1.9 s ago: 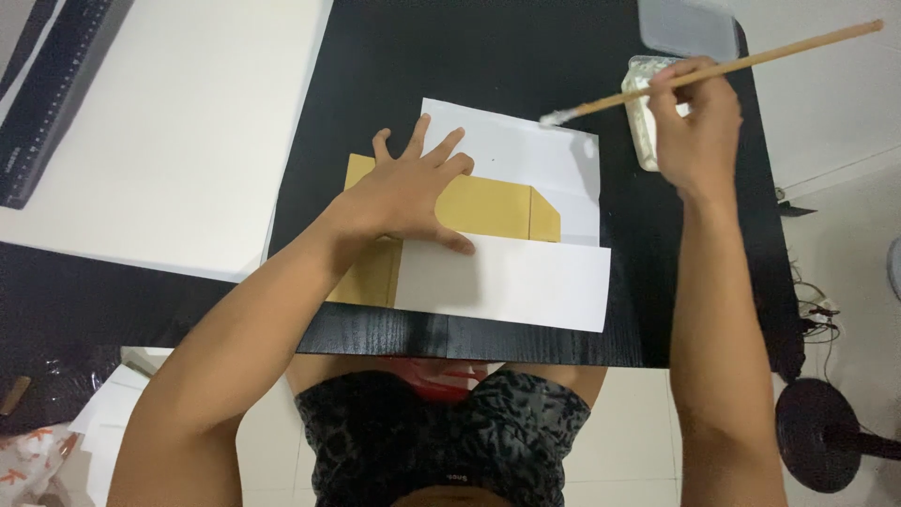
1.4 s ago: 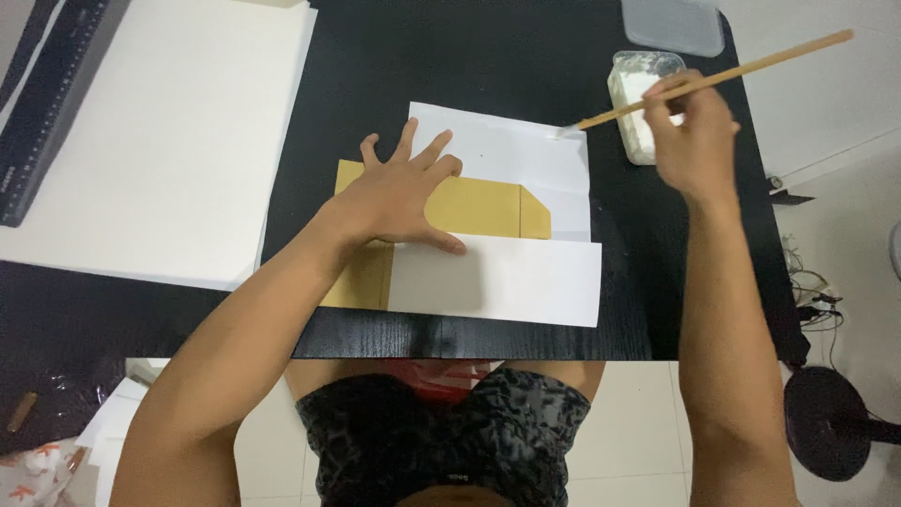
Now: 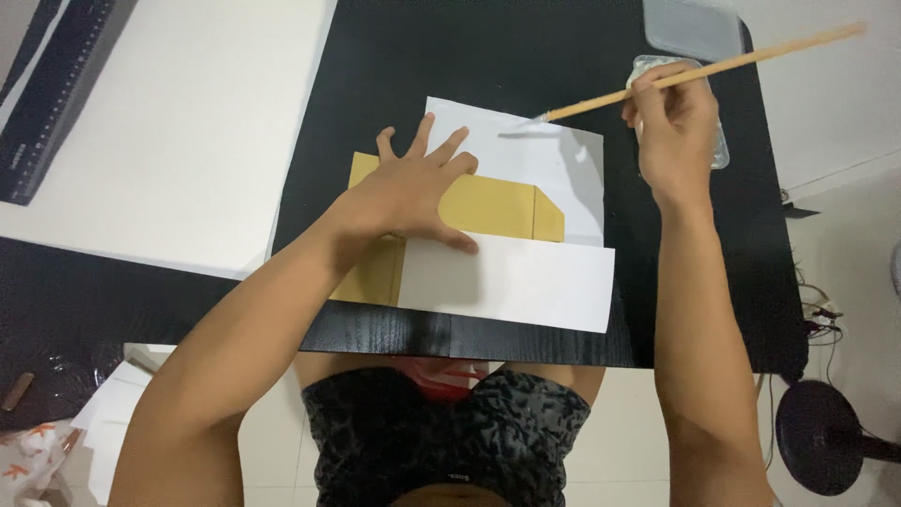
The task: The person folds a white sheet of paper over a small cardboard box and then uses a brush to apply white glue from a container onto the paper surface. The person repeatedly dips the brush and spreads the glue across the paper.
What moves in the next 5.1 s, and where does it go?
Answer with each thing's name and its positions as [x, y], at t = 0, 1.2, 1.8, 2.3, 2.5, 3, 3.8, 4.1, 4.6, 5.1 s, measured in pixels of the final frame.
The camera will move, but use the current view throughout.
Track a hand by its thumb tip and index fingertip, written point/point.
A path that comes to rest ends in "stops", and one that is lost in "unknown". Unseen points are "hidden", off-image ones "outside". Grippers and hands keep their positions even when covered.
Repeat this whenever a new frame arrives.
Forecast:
long wooden glue brush: [693, 75] [639, 78] [659, 83] [638, 88] [701, 83] [840, 118] [828, 112] [821, 117] [738, 93] [640, 87]
right hand: [640, 75]/[635, 87] [594, 80]/[592, 88] [632, 79]/[625, 86] [597, 90]/[592, 95] [652, 87]/[648, 86] [800, 113]/[800, 120] [782, 114]/[782, 118] [789, 122]/[785, 123] [691, 91]/[691, 90] [598, 89]/[593, 98]

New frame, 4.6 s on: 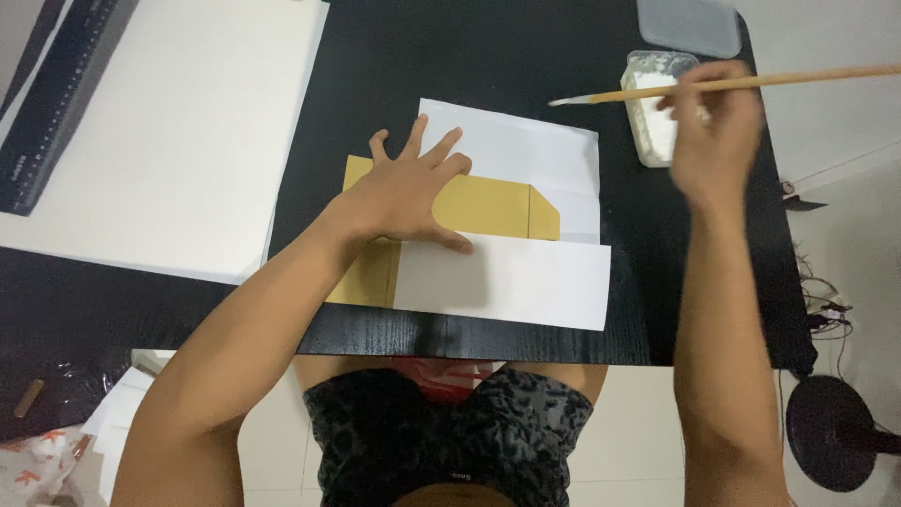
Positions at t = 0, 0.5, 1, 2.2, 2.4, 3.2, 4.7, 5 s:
long wooden glue brush: [729, 85] [630, 82] [622, 73] [639, 62] [638, 72] [844, 110] [605, 65] [620, 70]
right hand: [682, 84]/[682, 83] [588, 85]/[584, 94] [581, 78]/[578, 82] [592, 72]/[592, 74] [586, 82]/[587, 88] [801, 115]/[809, 113] [560, 65]/[559, 80] [573, 76]/[571, 88]

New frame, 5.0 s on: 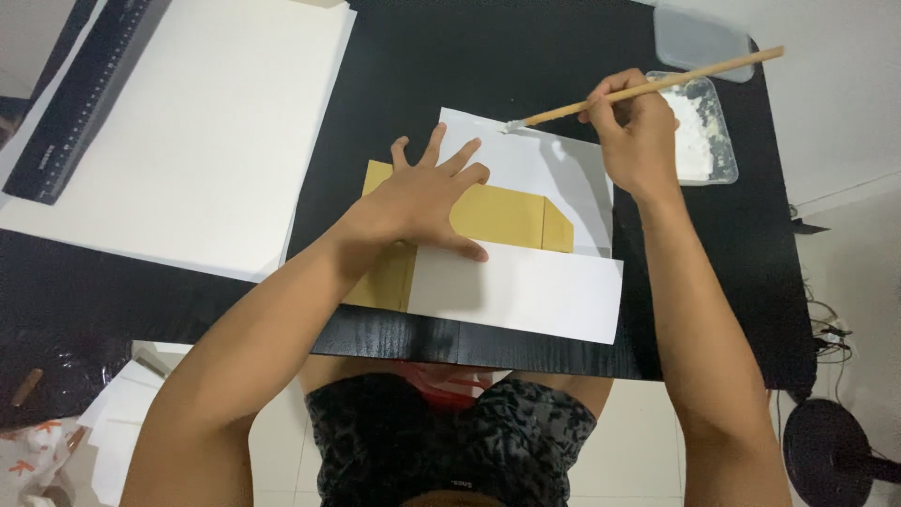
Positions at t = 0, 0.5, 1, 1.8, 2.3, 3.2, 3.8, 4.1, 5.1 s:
long wooden glue brush: [642, 89] [614, 82] [787, 85] [852, 125] [706, 82] [645, 82] [575, 40] [532, 32] [625, 45]
right hand: [595, 92]/[593, 103] [566, 85]/[567, 95] [754, 88]/[751, 82] [798, 124]/[800, 126] [656, 76]/[654, 83] [596, 86]/[592, 102] [544, 69]/[542, 69] [507, 56]/[504, 67] [584, 62]/[580, 75]

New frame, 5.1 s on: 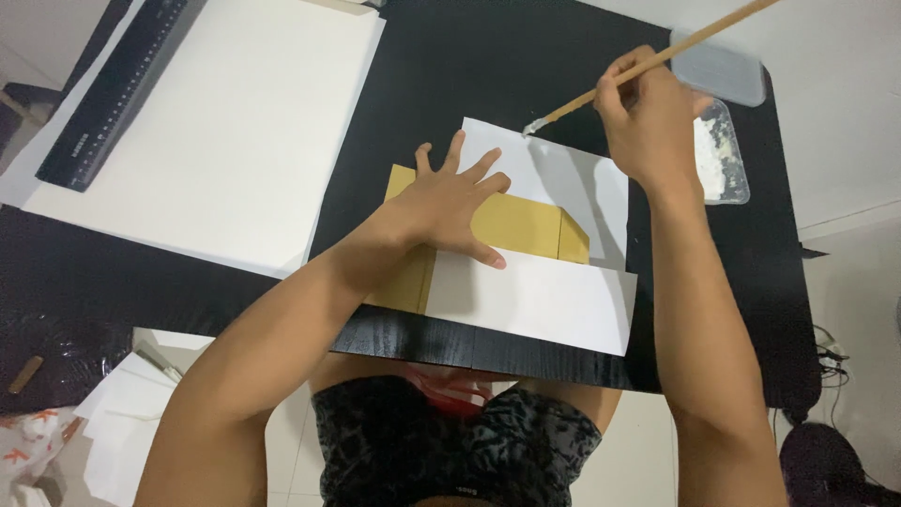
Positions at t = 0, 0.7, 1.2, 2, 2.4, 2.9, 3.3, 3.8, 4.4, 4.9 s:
long wooden glue brush: [650, 63] [549, 46] [616, 78] [605, 65] [585, 60] [884, 125] [865, 145] [849, 135] [631, 79] [557, 50]
right hand: [610, 77]/[605, 90] [516, 67]/[521, 85] [569, 86]/[568, 100] [562, 90]/[561, 104] [537, 74]/[537, 87] [844, 114]/[834, 122] [823, 148]/[810, 153] [800, 139]/[794, 146] [579, 88]/[575, 103] [520, 71]/[522, 88]

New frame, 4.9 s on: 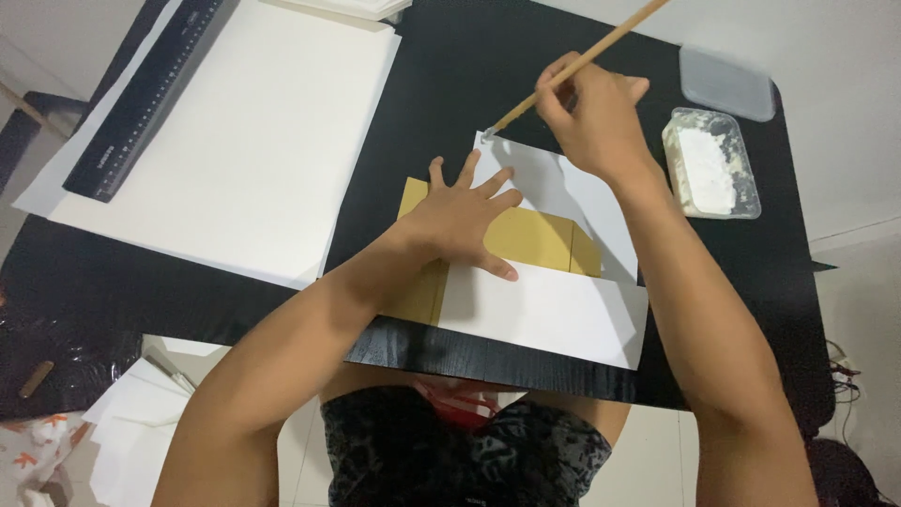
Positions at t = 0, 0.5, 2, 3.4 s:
long wooden glue brush: [579, 63] [597, 64] [573, 74] [869, 178]
right hand: [542, 83]/[543, 100] [569, 85]/[569, 101] [542, 86]/[540, 99] [828, 165]/[824, 163]

